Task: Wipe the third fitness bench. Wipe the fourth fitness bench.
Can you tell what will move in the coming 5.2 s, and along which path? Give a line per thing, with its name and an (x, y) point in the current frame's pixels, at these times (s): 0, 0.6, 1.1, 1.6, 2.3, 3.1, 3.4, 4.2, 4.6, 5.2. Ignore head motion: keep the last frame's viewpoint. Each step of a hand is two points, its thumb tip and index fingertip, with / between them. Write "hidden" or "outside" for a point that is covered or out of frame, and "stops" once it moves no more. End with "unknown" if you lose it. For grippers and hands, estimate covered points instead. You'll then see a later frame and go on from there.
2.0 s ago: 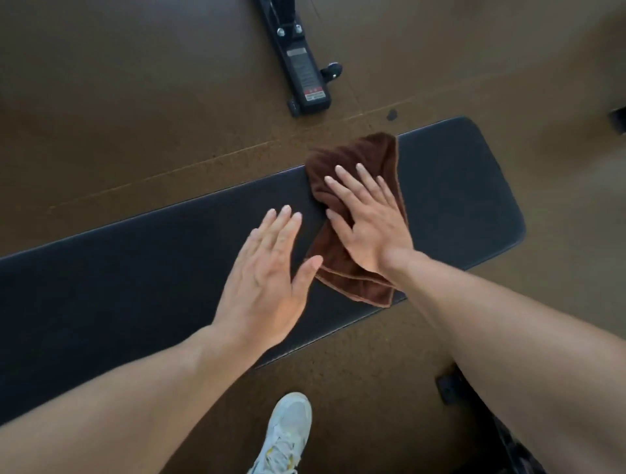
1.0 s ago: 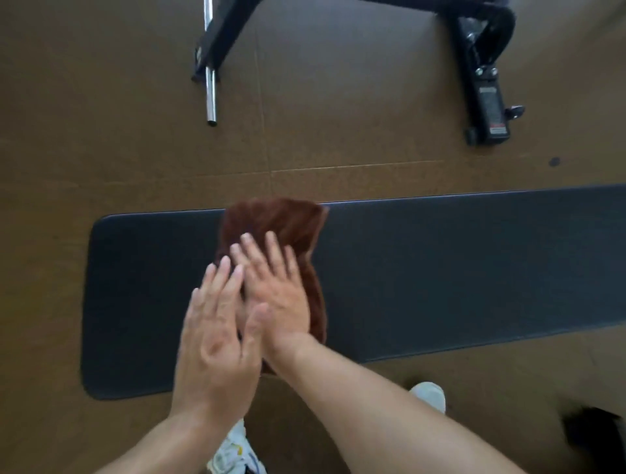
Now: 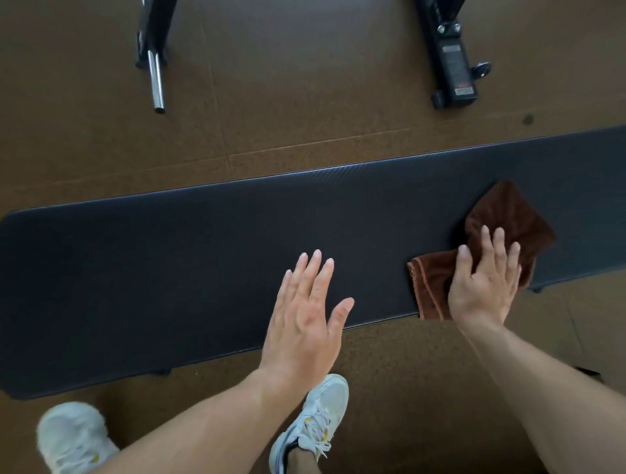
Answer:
brown towel: (484, 252) (54, 274) (177, 331) hidden hidden hidden hidden hidden outside outside
left hand: (347, 297)/(330, 255) outside outside unknown
right hand: (466, 247)/(487, 229) (4, 275)/(28, 237) (170, 396)/(154, 346) unknown

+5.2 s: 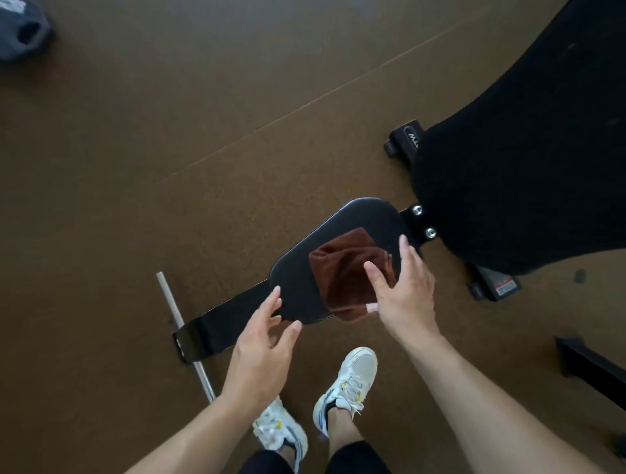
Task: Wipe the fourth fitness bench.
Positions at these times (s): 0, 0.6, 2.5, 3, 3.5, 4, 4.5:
brown towel: (350, 273) (367, 219) (374, 283) (406, 259) (383, 308) (385, 223) (285, 275)
left hand: (299, 319)/(278, 282) (264, 285)/(254, 267) (326, 301)/(297, 225) (328, 304)/(299, 228) (329, 307)/(297, 230) (328, 297)/(297, 226) (235, 268)/(221, 258)
right hand: (364, 264)/(402, 235) (331, 213)/(349, 197) (347, 290)/(370, 274) (416, 242)/(434, 245) (395, 275)/(398, 284) (365, 203)/(378, 196) (259, 320)/(264, 307)

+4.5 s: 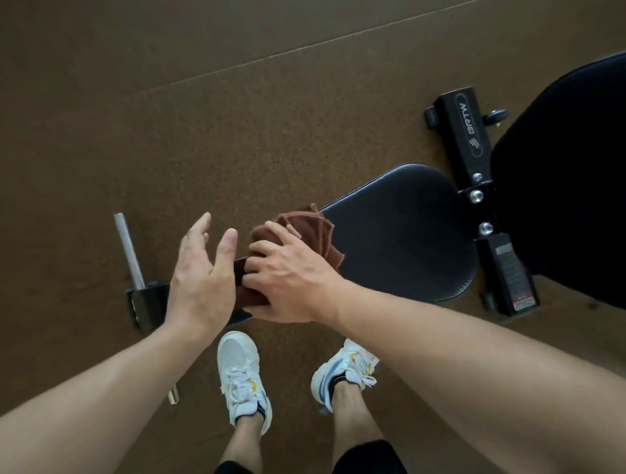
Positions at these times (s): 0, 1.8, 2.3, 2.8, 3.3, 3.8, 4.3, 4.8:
brown towel: (293, 249) outside outside (561, 183) hidden outside (534, 182) outside
left hand: (230, 228)/(208, 209) outside outside/(590, 93) (489, 257)/(446, 204) unknown
right hand: (250, 307)/(258, 288) outside outside (544, 195)/(518, 167) unknown

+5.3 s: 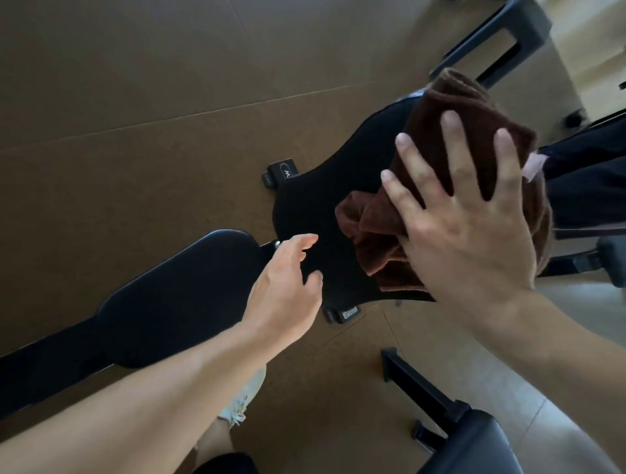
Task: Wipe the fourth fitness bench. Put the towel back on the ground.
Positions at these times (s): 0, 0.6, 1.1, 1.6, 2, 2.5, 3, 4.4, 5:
brown towel: (455, 186) (325, 298) (239, 262) (205, 301) (98, 381) hidden hidden hidden hidden
left hand: (316, 267)/(316, 228) (221, 332)/(217, 304) (120, 344)/(112, 318) (75, 408)/(65, 380) (23, 453)/(23, 429) unknown
right hand: (406, 212)/(398, 162) (303, 320)/(294, 303) (222, 281)/(221, 244) (225, 331)/(188, 308) (78, 420)/(84, 365) unknown

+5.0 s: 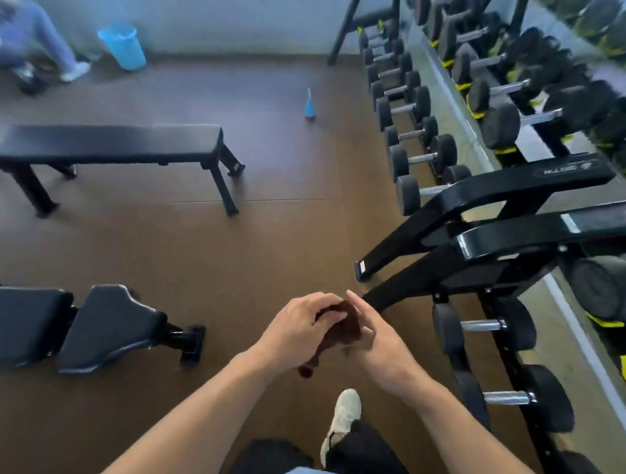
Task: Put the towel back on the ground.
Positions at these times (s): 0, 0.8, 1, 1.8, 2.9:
brown towel: (335, 330) (293, 90) (296, 61) outside (312, 90)
left hand: (340, 309)/(349, 312) (278, 89)/(281, 89) (288, 52)/(291, 53) (297, 13)/(299, 10) (299, 90)/(298, 92)
right hand: (334, 345)/(343, 296) (304, 75)/(304, 77) (303, 56)/(304, 55) outside (324, 89)/(326, 91)

